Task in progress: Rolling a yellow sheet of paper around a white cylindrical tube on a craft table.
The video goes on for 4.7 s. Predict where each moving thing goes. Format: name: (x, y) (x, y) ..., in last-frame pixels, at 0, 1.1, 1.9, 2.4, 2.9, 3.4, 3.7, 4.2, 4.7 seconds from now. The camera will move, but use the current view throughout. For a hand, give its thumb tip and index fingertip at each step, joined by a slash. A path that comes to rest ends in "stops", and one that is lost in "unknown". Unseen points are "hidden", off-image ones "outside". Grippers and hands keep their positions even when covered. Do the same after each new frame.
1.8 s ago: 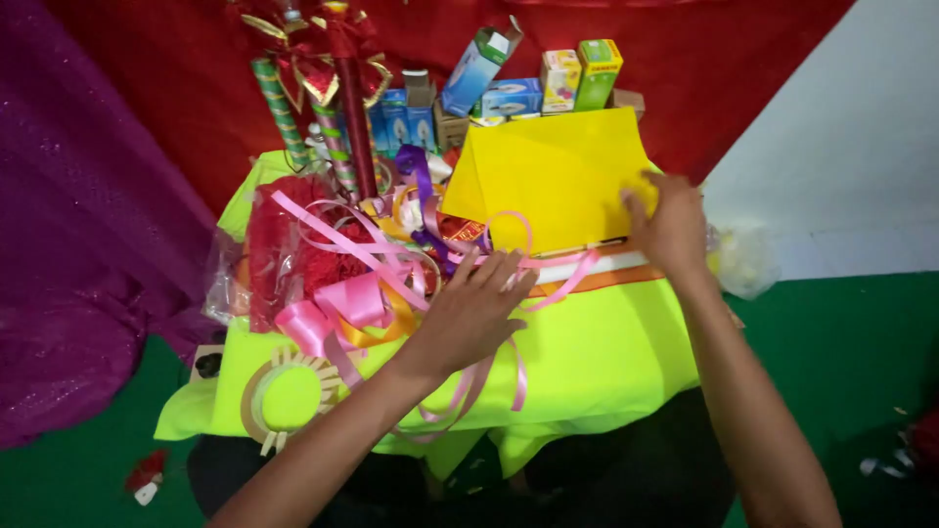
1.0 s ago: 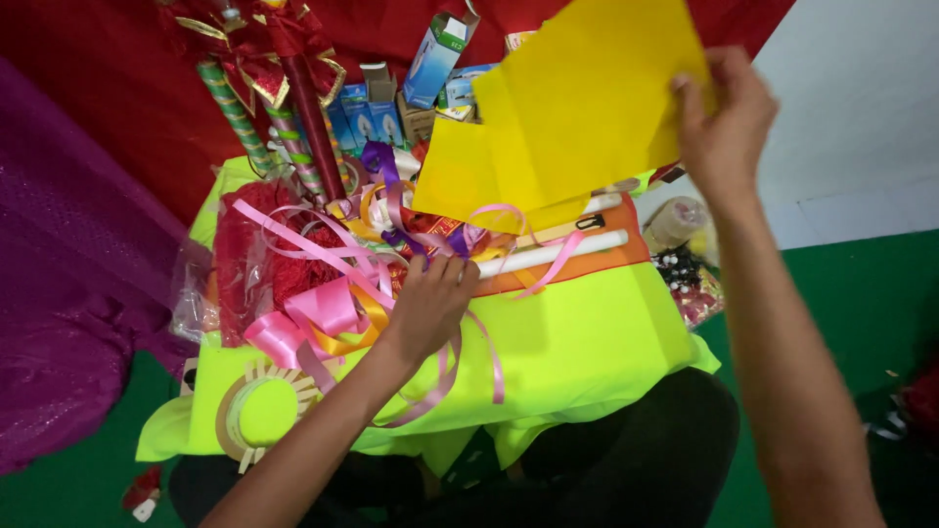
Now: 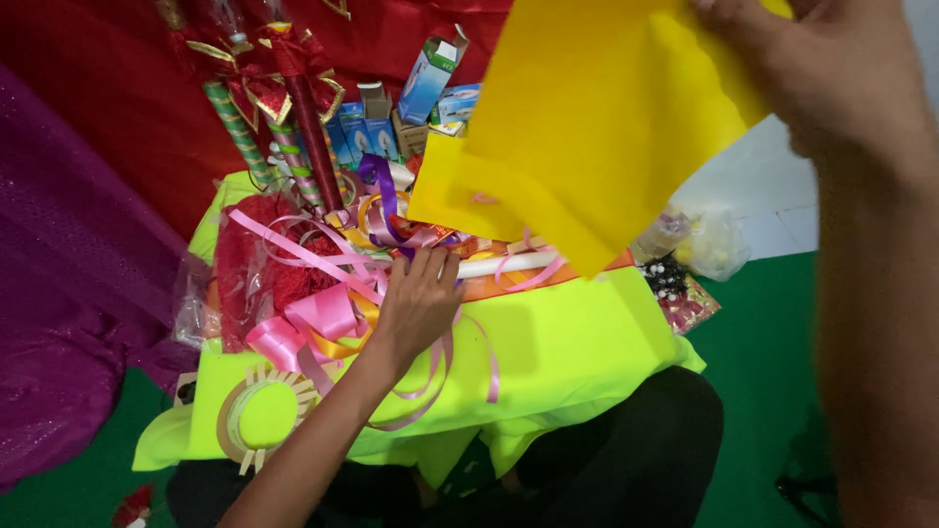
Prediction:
rectangular yellow sheet: (594, 117) (307, 180) (228, 145) (310, 152) (409, 119) (499, 198) (479, 299) (489, 329) (485, 325)
white cylindrical tube: (514, 264) (512, 278) (512, 278) (510, 272) (588, 212) (722, 229) (722, 243) (626, 266) (578, 236)
long thin pink ribbon: (367, 279) (392, 332) (331, 271) (314, 229) stops
left hand: (461, 274)/(451, 254) (214, 161)/(221, 143) (93, 113)/(131, 73) (213, 138)/(249, 120) (337, 64)/(379, 66) (409, 195)/(429, 186) (415, 285)/(411, 285) (427, 319)/(435, 313) (429, 329)/(409, 331)
right hand: (686, 10)/outside (479, 347)/(480, 305) (342, 187)/(331, 185) (483, 302)/(475, 269) (610, 215)/(625, 183) (726, 193)/(727, 169) (740, 211)/(714, 169) (620, 260)/(597, 214) (548, 270)/(548, 236)

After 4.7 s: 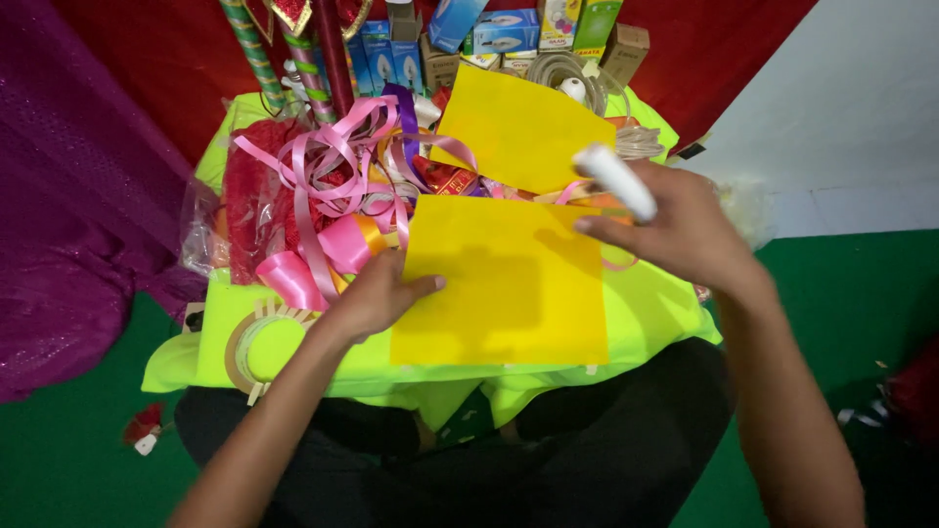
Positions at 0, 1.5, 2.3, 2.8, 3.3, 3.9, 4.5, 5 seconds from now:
rectangular yellow sheet: (502, 282) (470, 304) (513, 282) (496, 272) stops
white cylindrical tube: (628, 191) (607, 225) (692, 291) (524, 316) (489, 327) (501, 330) stops
left hand: (443, 280)/(421, 280) (449, 274)/(471, 243) (428, 259)/(421, 194) (439, 228)/(439, 184) (440, 294)/(451, 283) (484, 304)/(506, 289) (480, 291)/(506, 276) (479, 286)/(506, 273)
right hand: (582, 228)/(584, 190) (498, 234)/(453, 199) (627, 233)/(639, 242) (473, 334)/(458, 310) (471, 335)/(463, 304) (510, 337)/(495, 323) stops

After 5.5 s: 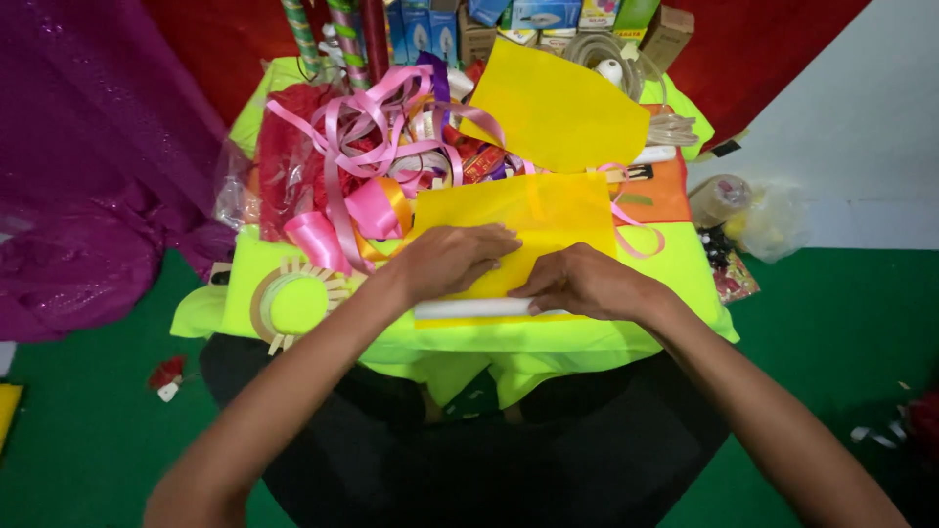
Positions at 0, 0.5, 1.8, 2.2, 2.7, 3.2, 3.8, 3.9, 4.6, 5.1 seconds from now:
white cylindrical tube: (516, 307) (517, 307) (518, 293) (521, 288) (517, 287) stops
left hand: (497, 264)/(518, 249) (500, 322)/(504, 296) (538, 303)/(528, 278) (544, 285)/(529, 282) (538, 285)/(529, 276) (539, 286)/(530, 275) (540, 286)/(537, 282) (539, 287)/(538, 283) (538, 288)/(532, 288) (536, 282)/(528, 291)
right hand: (527, 311)/(512, 299) (531, 312)/(525, 299) (545, 290)/(543, 294) (599, 287)/(591, 267) (618, 281)/(616, 278) (616, 277)/(615, 276) (538, 201)/(531, 176) (525, 192)/(516, 166) (516, 180)/(519, 180) (566, 278)/(561, 269)

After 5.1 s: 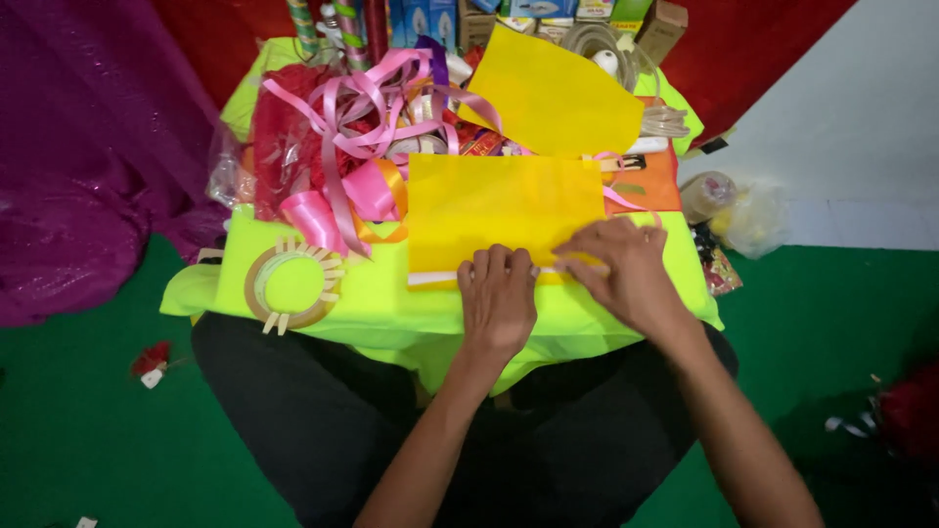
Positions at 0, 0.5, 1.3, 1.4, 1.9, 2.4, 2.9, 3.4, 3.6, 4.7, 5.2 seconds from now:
small strip of beige tape: hidden hidden hidden hidden hidden hidden hidden hidden (485, 222) (613, 275) (608, 274)
left hand: (534, 265)/(526, 275) (537, 265)/(523, 278) (551, 277)/(523, 264) (540, 276)/(523, 261) (552, 271)/(523, 269) (554, 274)/(526, 269) (554, 276)/(526, 270) (559, 281)/(534, 259) (557, 281)/(525, 269) (557, 273)/(525, 279) (557, 272)/(526, 277)
right hand: (565, 261)/(559, 252) (564, 278)/(565, 273) (544, 250)/(541, 247) (479, 260)/(470, 256) (256, 317)/(262, 324) (251, 322)/(269, 317) (254, 321)/(268, 322) (229, 307)/(231, 308) (496, 236)/(485, 221) (610, 275)/(612, 266) (610, 275)/(611, 267)

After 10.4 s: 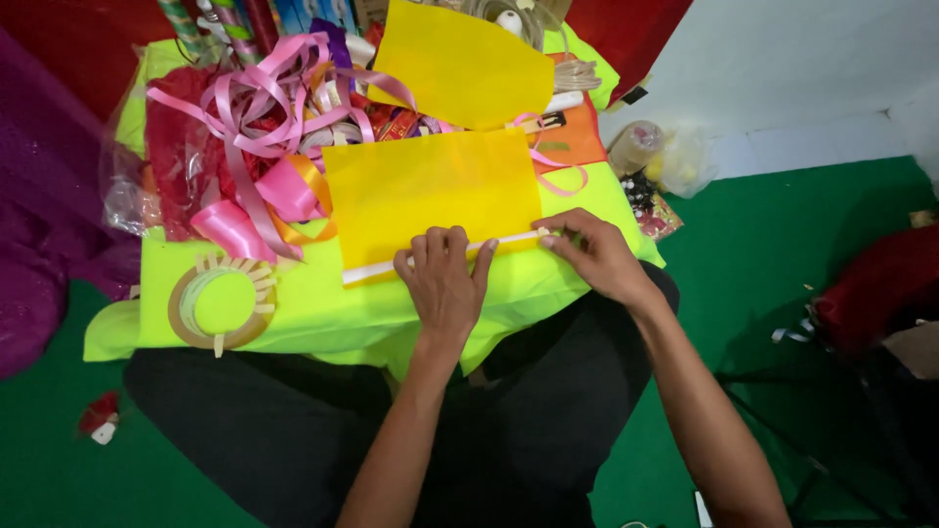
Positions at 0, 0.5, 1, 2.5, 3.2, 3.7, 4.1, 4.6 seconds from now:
left hand: (495, 243)/(464, 247) (493, 245)/(464, 252) (533, 252)/(510, 233) (534, 250)/(519, 239) stops
right hand: (543, 239)/(536, 222) (536, 246)/(536, 227) (538, 247)/(541, 228) (536, 244)/(538, 232) (539, 236)/(539, 233) (535, 230)/(538, 232) (545, 208)/(542, 208) (566, 257)/(541, 237)

